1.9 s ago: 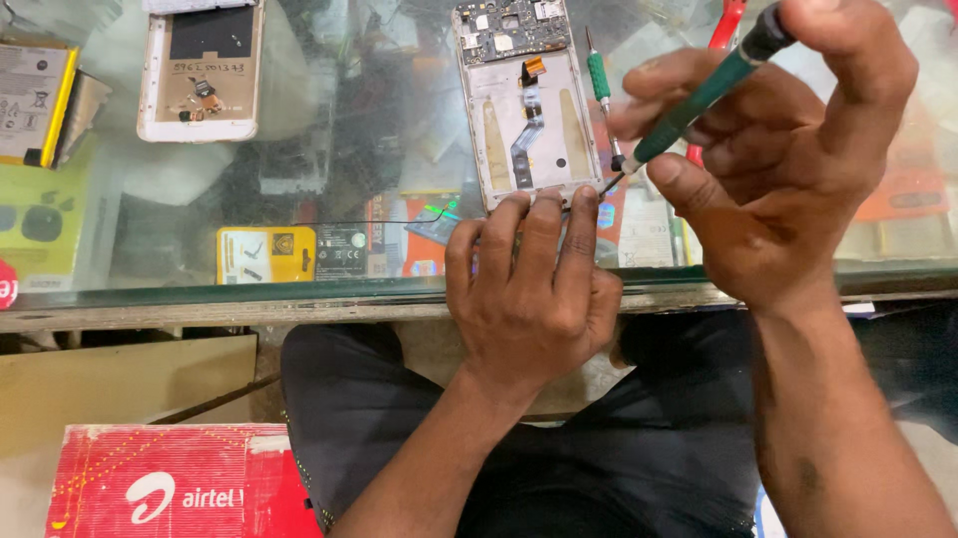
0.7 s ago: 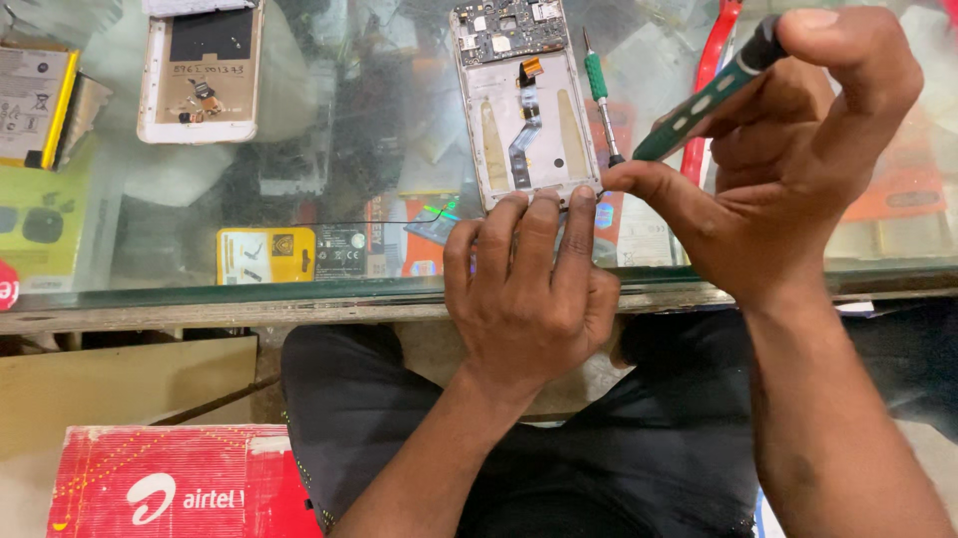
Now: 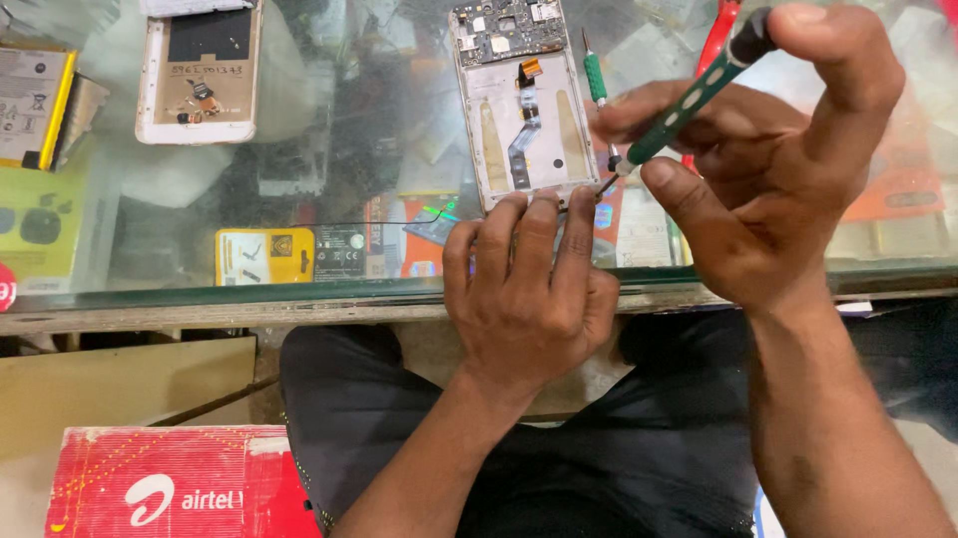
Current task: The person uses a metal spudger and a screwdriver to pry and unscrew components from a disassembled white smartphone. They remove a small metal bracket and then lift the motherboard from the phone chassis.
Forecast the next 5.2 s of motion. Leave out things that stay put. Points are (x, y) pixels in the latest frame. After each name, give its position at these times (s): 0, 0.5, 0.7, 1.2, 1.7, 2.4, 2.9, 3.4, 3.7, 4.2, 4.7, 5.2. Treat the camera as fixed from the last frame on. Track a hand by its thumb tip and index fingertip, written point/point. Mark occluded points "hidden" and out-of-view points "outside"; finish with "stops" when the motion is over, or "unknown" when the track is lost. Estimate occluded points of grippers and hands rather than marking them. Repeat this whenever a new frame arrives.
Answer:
green precision screwdriver with black cap: (689, 103) (678, 114) (680, 111) (795, 57) (795, 52) (751, 83) (760, 92) (569, 69) outside outside outside outside
left hand: (586, 258)/(576, 185) (586, 255)/(575, 187) (584, 256)/(573, 189) (579, 257)/(576, 191) (564, 307)/(559, 258) (580, 282)/(526, 208) (586, 288)/(524, 209) (596, 279)/(515, 192) (570, 266)/(520, 238) (524, 251)/(511, 240) (527, 253)/(514, 240) (543, 257)/(520, 246)
right hand: (624, 176)/(770, 55) (625, 165)/(751, 65) (623, 172)/(756, 56) (718, 104)/(941, 21) (713, 108)/(931, 19) (691, 104)/(738, 71) (716, 115)/(769, 89) (596, 104)/(599, 77) outside outside (248, 1)/outside outside

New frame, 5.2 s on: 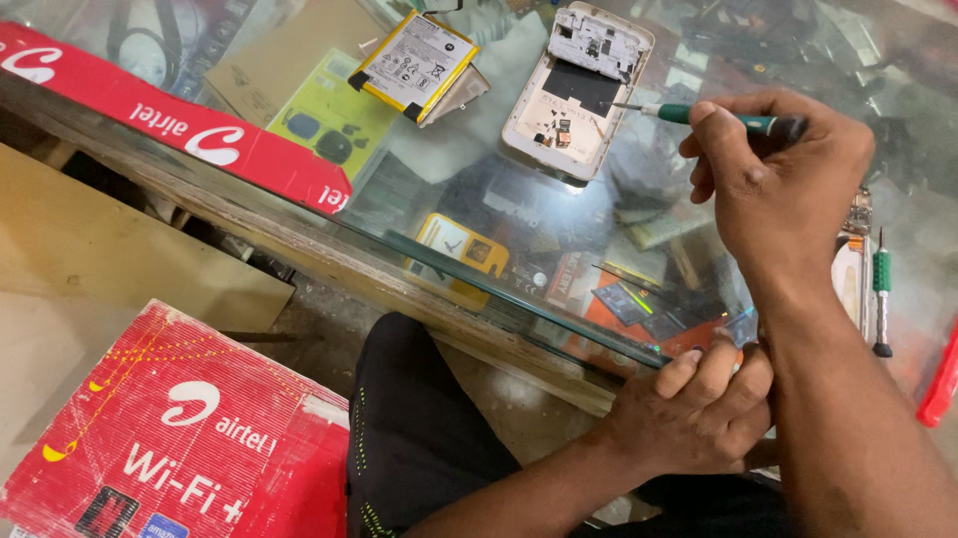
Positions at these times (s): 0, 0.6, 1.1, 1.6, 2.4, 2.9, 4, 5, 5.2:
green precision screwdriver with black cap: (709, 117) (697, 133) (709, 136) (721, 137) (704, 128) (690, 122) (676, 126) outside (957, 447)
left hand: (775, 417)/(739, 390) (763, 408)/(737, 387) (764, 411)/(740, 388) (760, 408)/(741, 387) (763, 409)/(743, 385) (767, 410)/(744, 387) (780, 418)/(746, 385) (825, 466)/(792, 362) (819, 470)/(787, 371)
right hand: (708, 104)/(697, 114) (689, 126)/(689, 115) (711, 146)/(691, 130) (729, 156)/(701, 138) (692, 116)/(695, 109) (693, 117)/(683, 104) (687, 119)/(676, 106) outside outside

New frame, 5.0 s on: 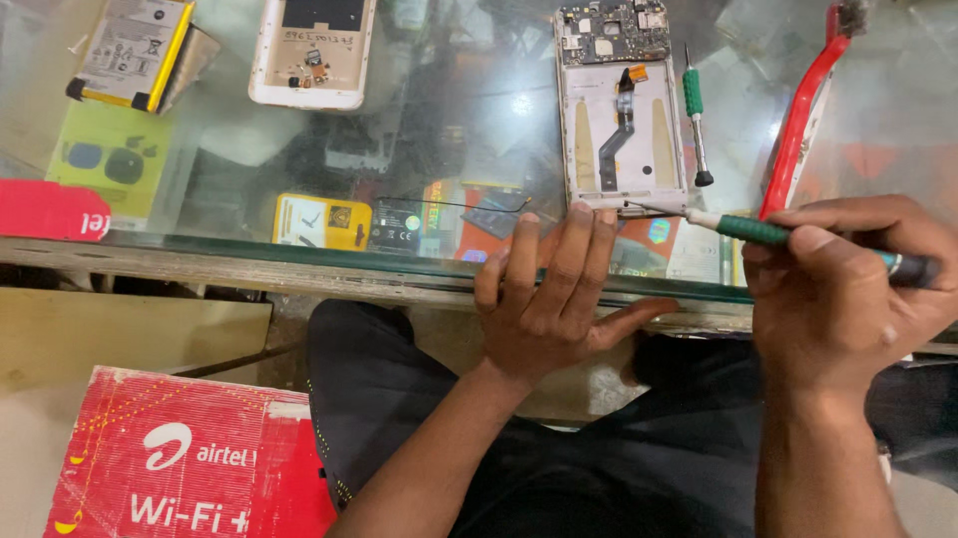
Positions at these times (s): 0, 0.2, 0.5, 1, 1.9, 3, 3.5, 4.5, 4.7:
green precision screwdriver with black cap: (781, 236) (774, 239) (751, 235) (738, 231) (726, 229) (724, 231) (656, 208) (647, 210) (644, 210)
left hand: (672, 301)/(604, 212) (670, 307)/(601, 224) (672, 303)/(584, 261) (655, 304)/(576, 219) (636, 310)/(568, 215) (634, 305)/(571, 202) (626, 306)/(571, 203) (611, 302)/(568, 203) (607, 300)/(574, 206)
right hand: (819, 241)/(801, 251) (808, 245)/(790, 245) (785, 226)/(759, 235) (762, 211)/(744, 225) (748, 204)/(735, 223) (746, 207)/(736, 229) (649, 236)/(657, 199) (631, 230)/(630, 202) (626, 231)/(628, 203)

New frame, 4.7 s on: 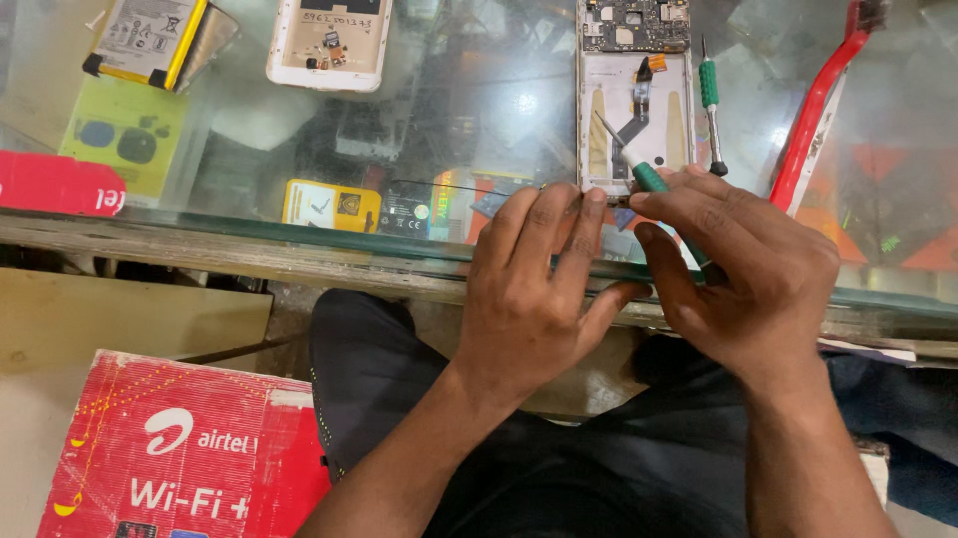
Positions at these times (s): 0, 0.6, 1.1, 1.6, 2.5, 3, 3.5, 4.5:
green precision screwdriver with black cap: (663, 196) (666, 195) (671, 199) (663, 192) (664, 188) (663, 186) (675, 183) (787, 127)
white phone back cover holding small parts: (334, 15) (334, 15) (334, 15) (334, 15) (422, 48) (459, 71) stops
left hand: (619, 289)/(591, 192) (617, 292)/(590, 190) (614, 295)/(591, 191) (542, 227)/(483, 151) (530, 206)/(459, 139) (606, 254)/(552, 176) (555, 209)/(588, 154) (581, 218)/(594, 192)
right hand: (643, 218)/(648, 188) (650, 217)/(651, 187) (649, 214)/(655, 188) (649, 217)/(650, 190) (650, 216)/(654, 184) (650, 217)/(654, 182) (673, 207)/(666, 174) (748, 142)/(744, 136)

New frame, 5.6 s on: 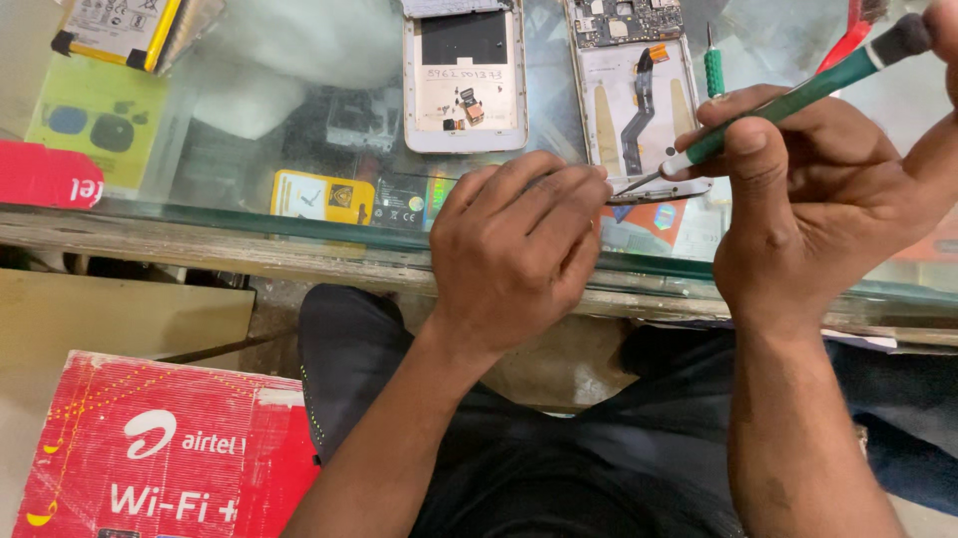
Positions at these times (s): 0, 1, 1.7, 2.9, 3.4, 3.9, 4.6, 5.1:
green precision screwdriver with black cap: (778, 109) (747, 138) (701, 98) (705, 94) (709, 122) (711, 134) (718, 125) (709, 139)
open phone chassis with motherboard: (638, 90) (635, 89) (628, 88) (662, 96) (658, 105) (641, 105) (633, 105) (622, 99)
left hand: (589, 210)/(597, 178) (591, 217)/(607, 171) (584, 210)/(594, 172) (593, 218)/(594, 176) (597, 214)/(605, 189) (587, 220)/(611, 184) (596, 218)/(618, 187) (599, 216)/(607, 198)
right hand: (749, 151)/(886, 58) (679, 170)/(869, 94) (643, 149)/(796, 19) (664, 132)/outside (672, 171)/(798, 65) (647, 177)/(814, 84) (666, 183)/(816, 70) (652, 177)/(718, 120)

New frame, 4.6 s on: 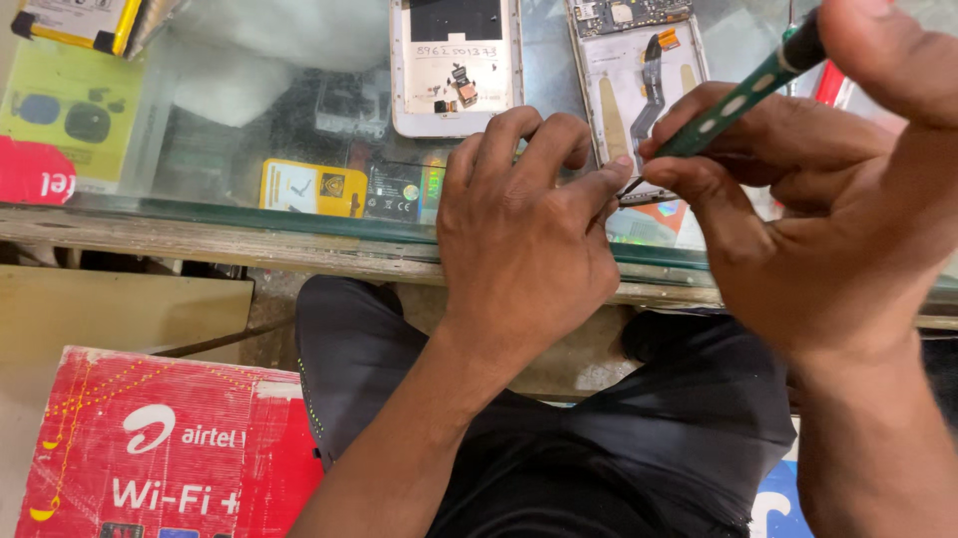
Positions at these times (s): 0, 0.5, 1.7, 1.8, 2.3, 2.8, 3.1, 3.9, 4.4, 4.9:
green precision screwdriver with black cap: (733, 105) (724, 121) (722, 111) (731, 121) (746, 95) (821, 115) (866, 139) (876, 146) (873, 149) (869, 151)
open phone chassis with motherboard: (639, 84) (627, 77) (633, 79) (636, 80) (633, 82) (638, 76) (646, 78) (659, 79) stops
left hand: (599, 206)/(622, 173) (602, 204)/(610, 185) (600, 203)/(624, 170) (600, 206)/(618, 176) (609, 209)/(626, 174) (613, 203)/(616, 188) (612, 205)/(607, 200) (612, 205)/(616, 202) (599, 200)/(610, 191) (612, 205)/(627, 181)
right hand: (675, 169)/(850, 41) (659, 163)/(736, 99) (648, 187)/outside (643, 172)/(839, 4) (703, 131)/outside (756, 147)/(940, 43) (795, 149)/(849, 119) (777, 176)/outside (778, 179)/outside (772, 180)/outside

